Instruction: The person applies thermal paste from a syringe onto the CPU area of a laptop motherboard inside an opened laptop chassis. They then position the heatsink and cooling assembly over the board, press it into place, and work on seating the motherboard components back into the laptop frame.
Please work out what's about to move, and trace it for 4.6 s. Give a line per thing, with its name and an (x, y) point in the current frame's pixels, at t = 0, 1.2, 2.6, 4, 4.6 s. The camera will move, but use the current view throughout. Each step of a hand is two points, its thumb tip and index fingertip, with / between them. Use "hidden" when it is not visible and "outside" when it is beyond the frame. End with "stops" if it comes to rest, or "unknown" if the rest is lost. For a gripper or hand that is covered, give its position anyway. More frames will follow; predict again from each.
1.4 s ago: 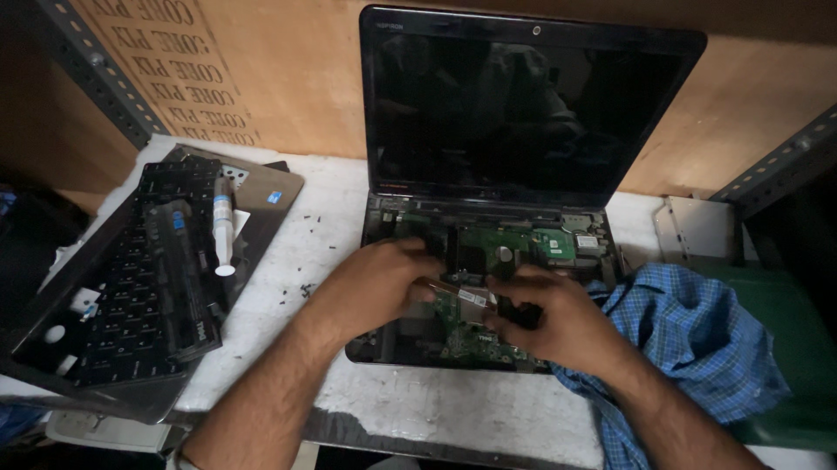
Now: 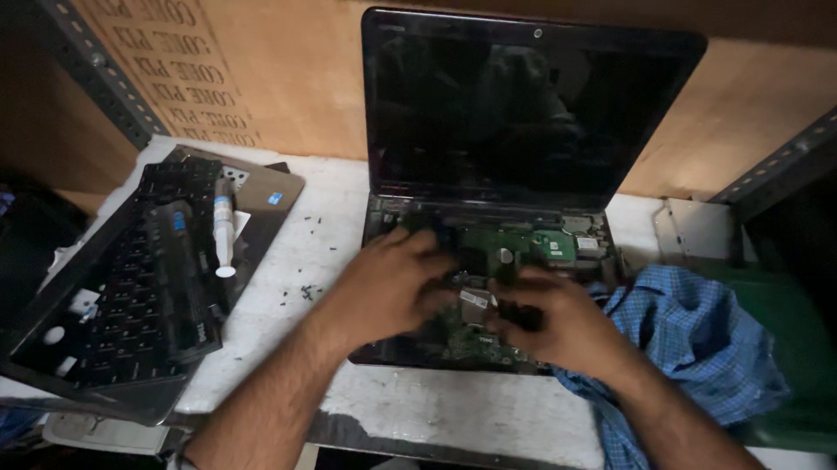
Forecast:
blue checked cloth: (683, 345) outside (820, 339) stops
dark screwdriver with blue cap: hidden hidden hidden (561, 274) (548, 291)
left hand: (444, 301)/(447, 280) (465, 322)/(477, 282) (444, 274)/(447, 254) (458, 329)/(470, 307) (459, 335)/(474, 310)
right hand: (495, 329)/(491, 293) (791, 330)/(788, 286) (689, 314)/(706, 293) (587, 276)/(592, 230) (559, 295)/(558, 253)

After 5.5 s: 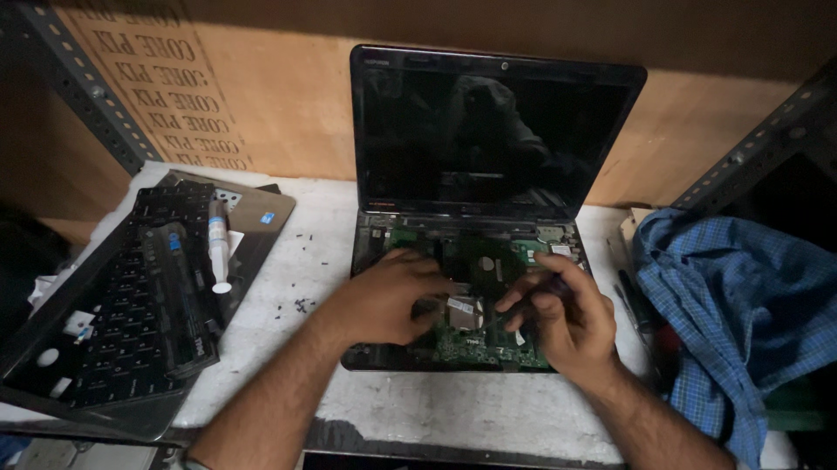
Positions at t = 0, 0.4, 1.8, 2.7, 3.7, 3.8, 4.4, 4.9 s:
left hand: (430, 322)/(457, 294) (435, 313)/(456, 294) stops
right hand: (542, 295)/(539, 255) (545, 299)/(542, 259) (539, 299)/(537, 259) (540, 296)/(534, 257) (539, 294)/(538, 256) (536, 293)/(536, 254) (519, 302)/(524, 250) (521, 300)/(530, 246)

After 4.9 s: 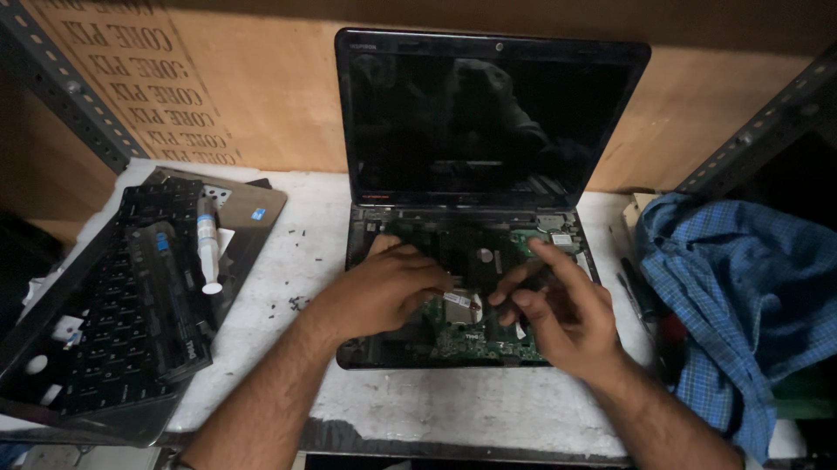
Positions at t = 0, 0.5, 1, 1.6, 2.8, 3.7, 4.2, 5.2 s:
dark screwdriver with blue cap: (527, 285) (518, 290) (526, 286) (525, 284) (663, 223) hidden hidden hidden
black screwdriver with green cap: (634, 289) (634, 289) (634, 289) (634, 289) hidden hidden (599, 224) (554, 282)
right hand: (522, 294)/(530, 238) (507, 303)/(514, 251) (517, 299)/(529, 242) (519, 294)/(528, 239) (644, 224)/(666, 188) (624, 268)/(634, 252) (591, 220)/(588, 206) (541, 295)/(541, 257)

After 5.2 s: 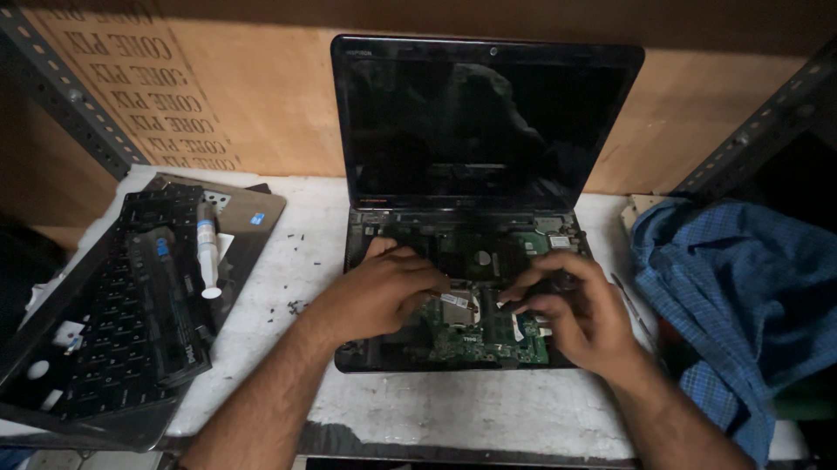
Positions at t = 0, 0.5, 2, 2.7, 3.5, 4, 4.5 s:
black screwdriver with green cap: (551, 286) (550, 285) (513, 277) (506, 282) stops
right hand: (539, 299)/(538, 261) (537, 297)/(534, 260) (492, 293)/(506, 239) (495, 303)/(505, 244) (492, 308)/(507, 251) (496, 303)/(503, 245) (491, 304)/(498, 245)

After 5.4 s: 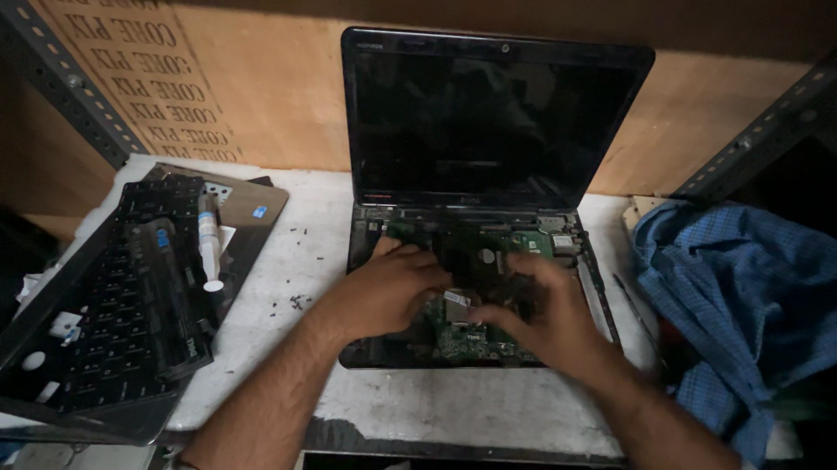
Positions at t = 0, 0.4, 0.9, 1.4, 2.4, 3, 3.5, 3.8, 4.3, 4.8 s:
right hand: (490, 315)/(513, 257) (492, 316)/(511, 257) (495, 306)/(519, 247) (506, 299)/(530, 235) (498, 304)/(515, 243) (495, 311)/(508, 252) stops

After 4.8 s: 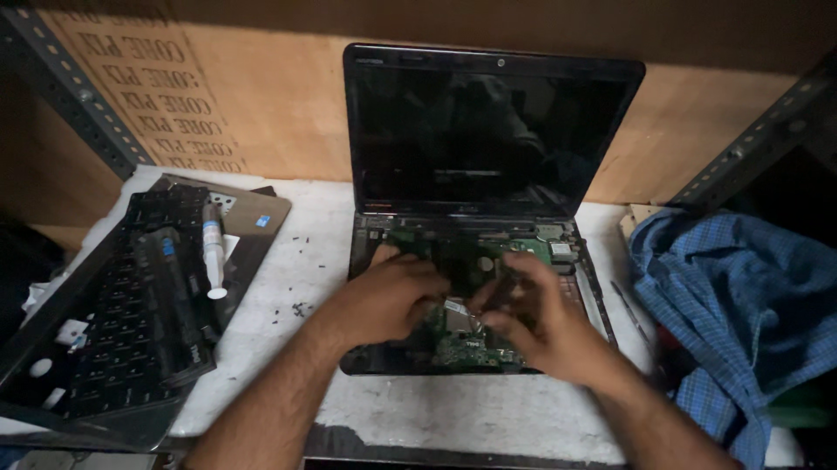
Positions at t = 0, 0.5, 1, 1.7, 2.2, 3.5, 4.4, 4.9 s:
black screwdriver with green cap: (500, 291) (502, 291) (516, 264) (493, 270) (482, 267) (466, 248) (475, 247) (474, 248)
left hand: (427, 310)/(444, 300) (430, 310)/(442, 303) (430, 309)/(438, 302) (427, 310)/(432, 304) (427, 311)/(432, 304) (429, 308)/(436, 301) (379, 248)/(347, 231) (408, 244)/(373, 208)
right hand: (496, 321)/(506, 262) (496, 320)/(507, 261) (499, 283)/(546, 237) (483, 291)/(506, 250) (476, 288)/(488, 238) (459, 272)/(470, 212) (464, 274)/(480, 213) (461, 274)/(482, 210)

